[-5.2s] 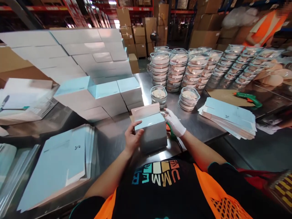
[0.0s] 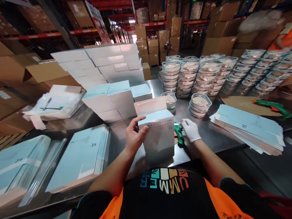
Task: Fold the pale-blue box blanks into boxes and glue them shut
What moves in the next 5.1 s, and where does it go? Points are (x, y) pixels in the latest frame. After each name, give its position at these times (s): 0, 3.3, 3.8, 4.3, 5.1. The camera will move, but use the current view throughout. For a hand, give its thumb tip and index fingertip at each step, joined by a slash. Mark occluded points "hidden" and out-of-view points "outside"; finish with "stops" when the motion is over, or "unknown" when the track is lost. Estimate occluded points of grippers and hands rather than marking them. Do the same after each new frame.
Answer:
pale-blue box: (157, 134) (143, 138) (145, 136) (149, 133) (153, 134)
green glue gun: (179, 134) (178, 133) (172, 130) (179, 127) (176, 129)
right hand: (180, 117)/(177, 121) (150, 133)/(154, 124) (174, 140)/(178, 129) (172, 135)/(170, 131) (178, 122)/(179, 129)

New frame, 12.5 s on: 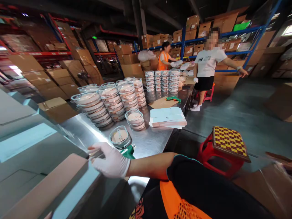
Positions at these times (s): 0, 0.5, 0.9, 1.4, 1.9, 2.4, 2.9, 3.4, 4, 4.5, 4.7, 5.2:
pale-blue box: (68, 195) (71, 194) (73, 193) (76, 185) (86, 195) (87, 200) (71, 200) (44, 181) (110, 179) (83, 195) (80, 203) (59, 212)
green glue gun: (128, 152) (120, 155) (114, 144) (99, 148) (102, 181) (102, 181) (102, 181) (102, 181) (102, 181) (102, 181) (111, 165) (119, 151)
round glass lidded container: (120, 136) (120, 136) (120, 136) (120, 136) (120, 136) (120, 136) (120, 136) (118, 132) (107, 170) hidden hidden hidden
right hand: (90, 162)/(86, 146) (123, 163)/(122, 150) (115, 155)/(117, 153) (105, 155)/(112, 154) (109, 145)/(110, 147) (96, 179)/(93, 172) (82, 210)/(55, 176) (119, 128)/(120, 131) (87, 160)/(85, 153) (93, 178)/(90, 171) (98, 170)/(95, 161) (129, 153)/(128, 147)

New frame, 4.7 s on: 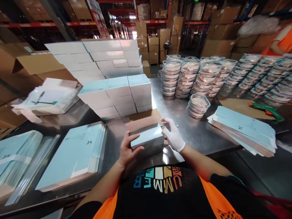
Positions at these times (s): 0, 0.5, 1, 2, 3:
pale-blue box: (147, 137) (138, 132) (154, 129) (157, 134) (158, 136)
green glue gun: (176, 133) (176, 126) (177, 129) (182, 129) (182, 129)
left hand: (140, 147)/(135, 137) (130, 134)/(128, 127) (152, 130)/(148, 124) (151, 129)/(148, 124) (153, 140)/(148, 120)
right hand: (162, 128)/(162, 121) (179, 133)/(180, 128) (175, 134)/(176, 134) (174, 120)/(173, 118) (168, 128)/(166, 123)

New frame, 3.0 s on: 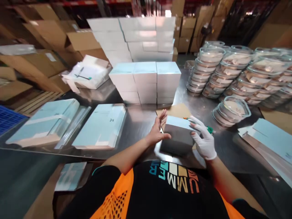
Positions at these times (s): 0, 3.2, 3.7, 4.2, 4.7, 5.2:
pale-blue box: (177, 135) hidden hidden (122, 65) stops
pale-blue box: hidden (170, 131) (167, 127) (175, 128) (179, 126) (177, 136)
green glue gun: (209, 130) (209, 130) (202, 133) (244, 125) (213, 122) (204, 149)
right hand: (191, 131)/(190, 124) (179, 132)/(185, 124) (199, 139)/(202, 135) (217, 133)/(222, 125) (199, 127)/(203, 131) (203, 123)/(200, 122)

